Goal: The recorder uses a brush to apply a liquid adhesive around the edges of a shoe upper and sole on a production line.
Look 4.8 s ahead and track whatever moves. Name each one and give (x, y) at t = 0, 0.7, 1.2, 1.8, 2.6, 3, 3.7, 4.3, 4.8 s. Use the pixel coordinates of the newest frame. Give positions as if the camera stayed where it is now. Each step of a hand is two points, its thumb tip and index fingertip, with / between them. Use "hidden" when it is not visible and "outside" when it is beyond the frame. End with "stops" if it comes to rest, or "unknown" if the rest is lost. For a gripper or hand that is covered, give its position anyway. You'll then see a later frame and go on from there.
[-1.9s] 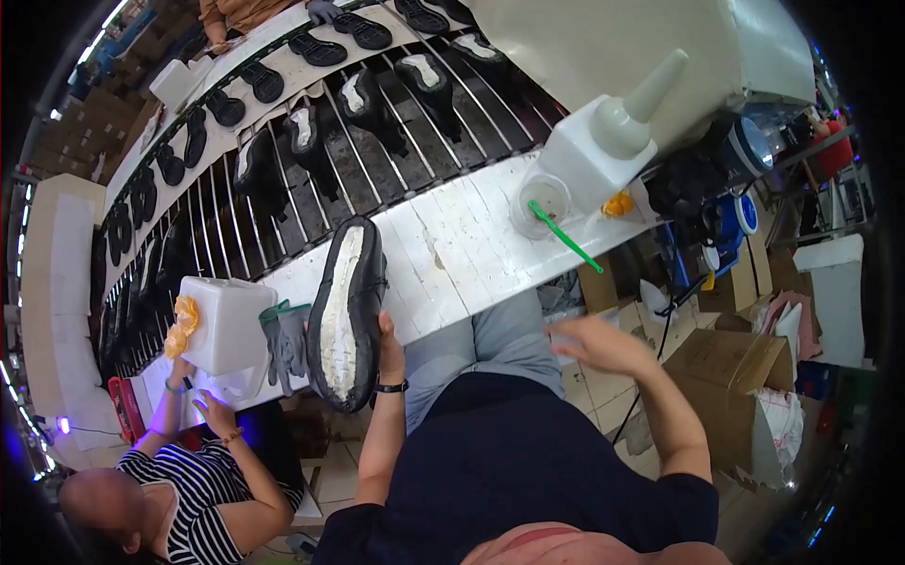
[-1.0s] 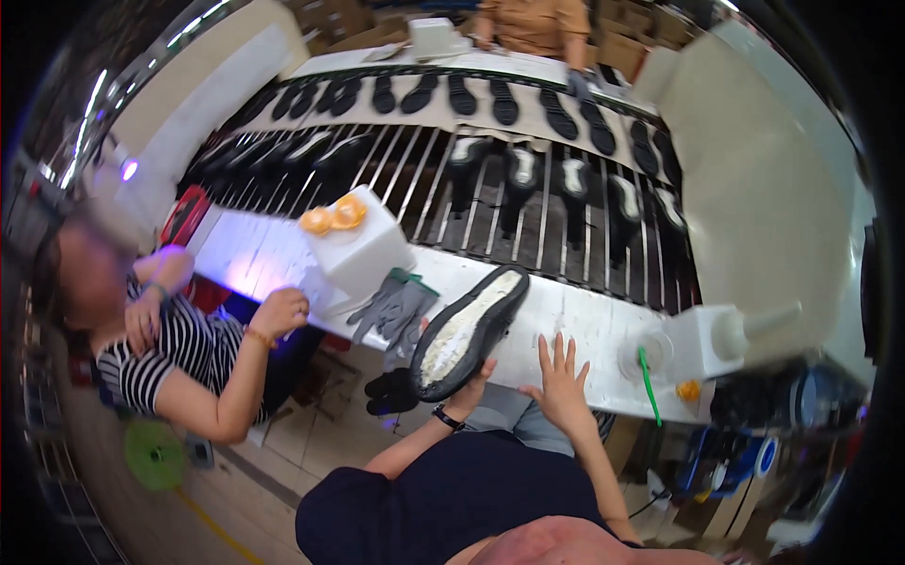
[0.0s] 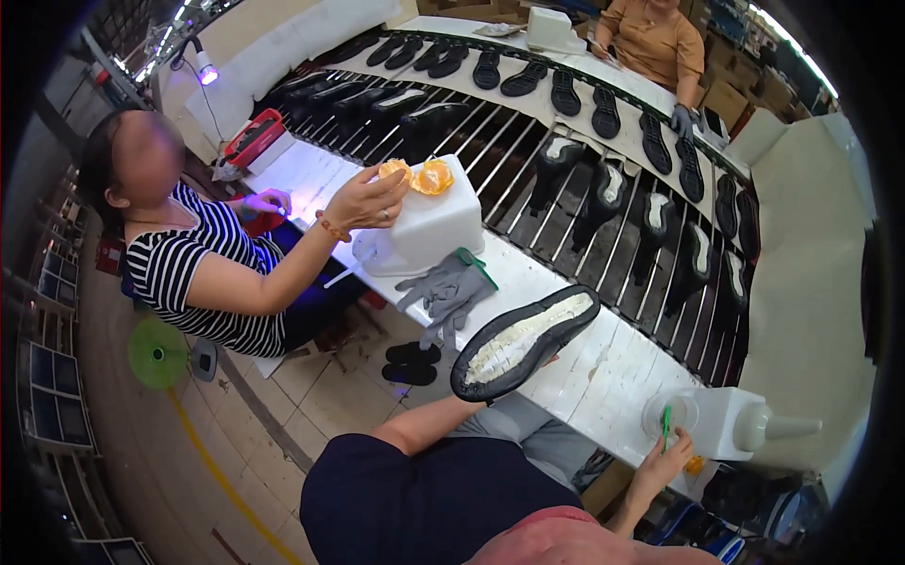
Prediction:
black ankle boot with white underside: (525, 343) (507, 325) (509, 339) (544, 365) (555, 390) stops
green toothbrush: (666, 428) (669, 440) (676, 435) (671, 435) (567, 426) (603, 393) (599, 396) (594, 398) (583, 416)
left hand: (556, 358)/(555, 320) (530, 349)/(519, 330) (516, 372)/(496, 333) (563, 413)/(559, 347) (564, 423)/(538, 367) (570, 427)/(559, 378) (570, 431)/(545, 388) (568, 426)/(551, 382) (567, 424)/(556, 378)
right hand: (665, 439)/(679, 429) (666, 460)/(672, 457) (668, 454)/(674, 455) (663, 448)/(661, 447) (565, 439)/(572, 428) (602, 403)/(604, 400) (606, 402)/(605, 405) (597, 412)/(598, 413) (586, 427)/(588, 422)

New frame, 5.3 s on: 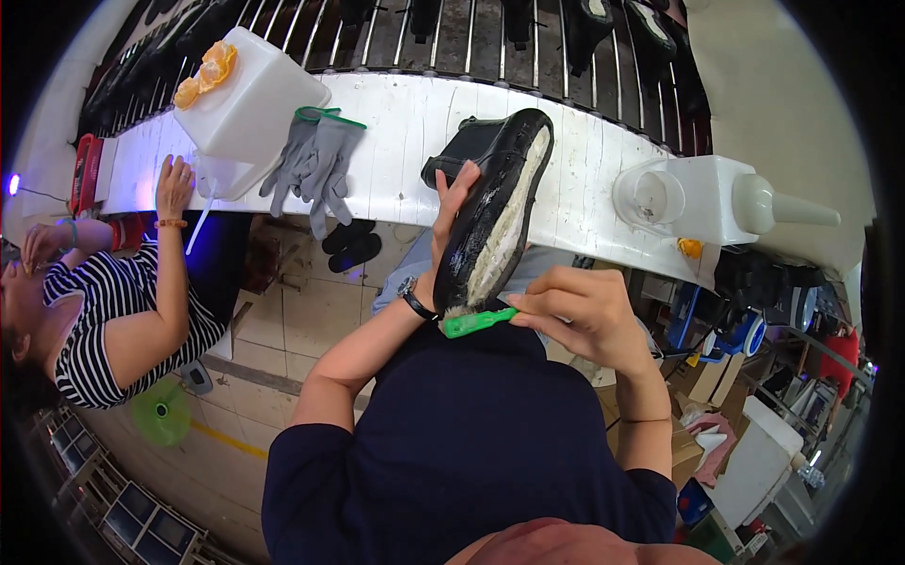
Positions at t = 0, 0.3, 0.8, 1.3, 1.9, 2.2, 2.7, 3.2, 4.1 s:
black ankle boot with white underside: (491, 209) (489, 202) (500, 218) (519, 207) (526, 191) (519, 183) (511, 145) (463, 106) (525, 185)
green toothbrush: (495, 318) (510, 293) (538, 267) (567, 223) (597, 197) (579, 201) (610, 177) (651, 217) (618, 212)
left hand: (526, 246)/(462, 189) (518, 235)/(464, 165) (522, 258)/(501, 162) (508, 262)/(567, 165) (505, 250)/(566, 176) (483, 235)/(553, 175) (474, 192)/(522, 137) (430, 94)/(448, 83) (492, 117)/(524, 133)
right hand: (523, 315)/(525, 306) (523, 300)/(525, 288) (553, 279)/(556, 262) (597, 236)/(606, 220) (612, 221)/(622, 204) (614, 222)/(629, 207) (637, 200)/(643, 182) (653, 234)/(659, 238) (630, 222)/(635, 213)

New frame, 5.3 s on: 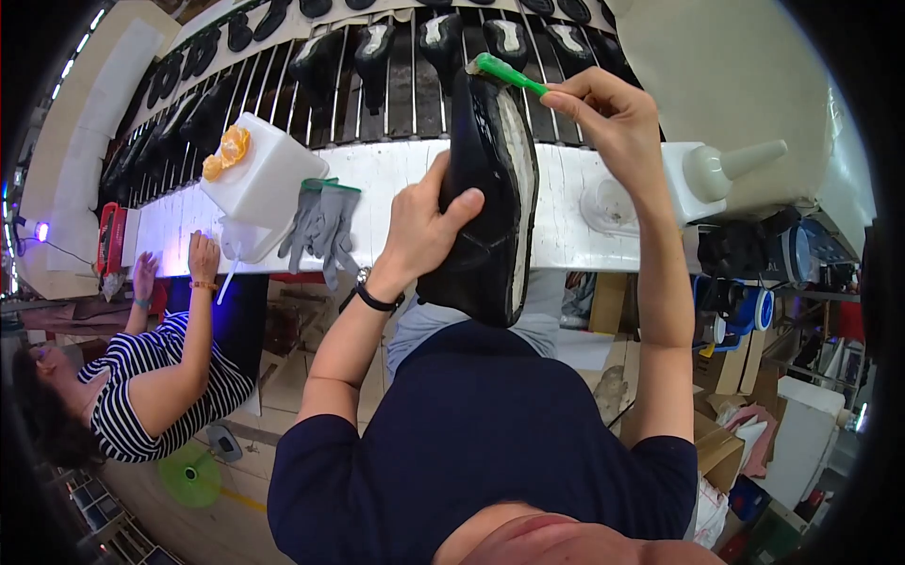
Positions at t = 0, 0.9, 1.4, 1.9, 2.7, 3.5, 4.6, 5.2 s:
black ankle boot with white underside: (485, 205) (453, 191) (455, 194) (474, 237) (487, 287) (470, 233) (357, 177) (184, 118)
green toothbrush: (522, 81) (523, 256) (525, 243) (525, 255) (500, 239) (521, 136) (539, 179) (468, 184)
left hand: (481, 191)/(462, 150) (409, 142)/(436, 149) (415, 137)/(440, 159) (454, 155)/(490, 182) (508, 264)/(542, 264) (467, 172)/(490, 184) (311, 201)/(322, 185) (171, 113)/(174, 126)
right hand: (553, 94)/(558, 91) (545, 256)/(546, 241) (546, 242)/(556, 231) (543, 257)/(540, 240) (518, 237)/(516, 218) (542, 156)/(538, 144) (521, 184)/(516, 174) (471, 189)/(466, 173)

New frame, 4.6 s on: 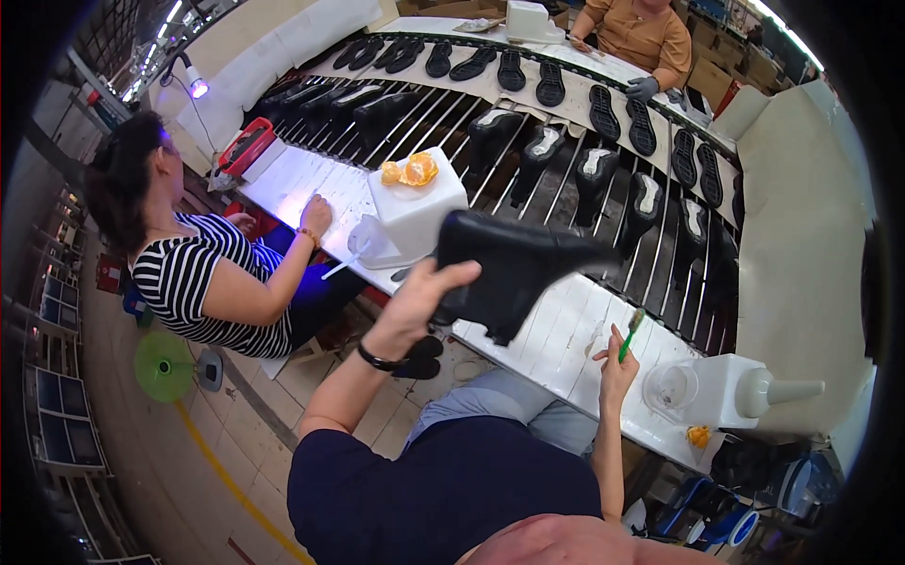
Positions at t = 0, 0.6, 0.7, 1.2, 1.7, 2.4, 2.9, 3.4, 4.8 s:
black ankle boot with white underside: (512, 268) (382, 107) (397, 107) (391, 111) (391, 111) (391, 111) (391, 111) hidden hidden
green toothbrush: (628, 339) (573, 314) (573, 314) (577, 320) (582, 317) (612, 331) (621, 332) (651, 369) (684, 392)
black ankle boot with white underside: (537, 158) (537, 158) (537, 158) (537, 158) (537, 158) (544, 150) (573, 193) (590, 329) (565, 363)
left hand: (474, 266)/(483, 257) (377, 96)/(372, 108) (389, 100)/(386, 109) (422, 147)/(416, 150) (560, 243)/(547, 172) (549, 173)/(521, 140) (560, 224)/(530, 185) (566, 384)/(587, 352) (579, 393)/(585, 343)
right hand: (613, 336)/(613, 326) (573, 319)/(576, 304) (572, 321)/(575, 305) (575, 330)/(579, 309) (575, 327)/(577, 309) (607, 337)/(601, 343) (615, 336)/(609, 331) (649, 390)/(652, 375) (679, 397)/(677, 386)

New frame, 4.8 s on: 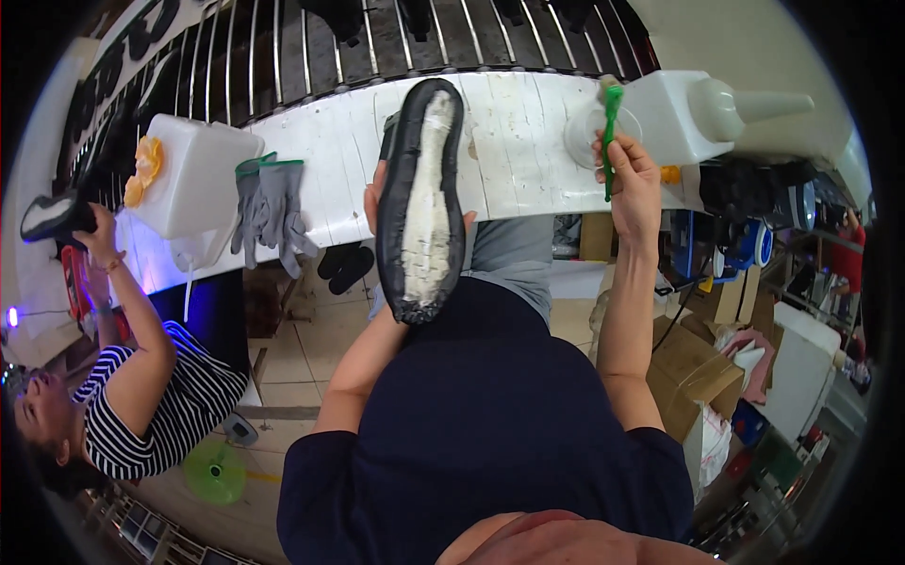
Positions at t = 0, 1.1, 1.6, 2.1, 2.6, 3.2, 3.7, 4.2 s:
green toothbrush: (609, 136) (478, 128) (475, 166) (462, 163) (465, 241) (478, 246) (481, 243) (498, 228)
black ankle boot with white underside: (421, 198) (431, 214) (428, 212) (414, 215) (415, 218) (419, 224) (426, 226) (421, 238)
left hand: (470, 215)/(426, 158) (471, 226)/(405, 214) (470, 225)/(430, 183) (462, 224)/(392, 184) (456, 221)/(399, 176) (463, 233)/(419, 161) (466, 236)/(431, 153) (462, 260)/(439, 158)
right hand: (607, 146)/(595, 133) (495, 144)/(500, 144) (492, 166)/(497, 169) (485, 176)/(490, 179) (475, 249)/(475, 239) (496, 249)/(490, 232) (501, 258)/(497, 240) (519, 234)/(517, 217)

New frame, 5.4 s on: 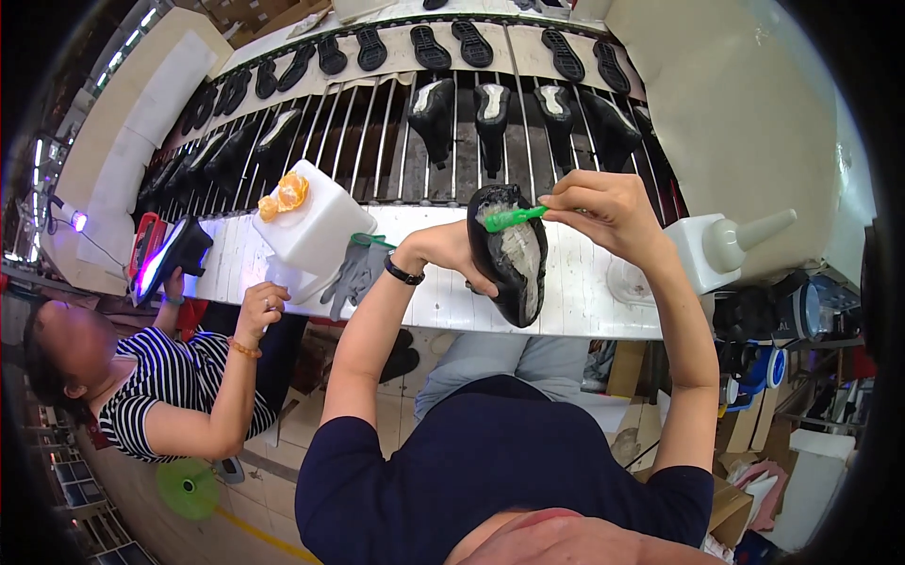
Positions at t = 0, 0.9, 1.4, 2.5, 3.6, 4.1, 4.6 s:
green toothbrush: (526, 215) (548, 252) (583, 347) (581, 386) (565, 262) (642, 285) (644, 269)
black ankle boot with white underside: (508, 254) (496, 260) (528, 334) (540, 337) (509, 245) (474, 241) (501, 290)
left hand: (494, 296)/(514, 255) (491, 310)/(510, 256) (533, 350)/(546, 291) (535, 356)/(559, 294) (487, 285)/(513, 248) (449, 234)/(459, 225) (473, 242)/(506, 251)
right hand: (553, 221)/(555, 206) (568, 248)/(569, 239) (588, 352)/(591, 339) (603, 381)/(607, 368) (595, 263)/(601, 252) (647, 301)/(654, 303) (648, 271)/(636, 268)

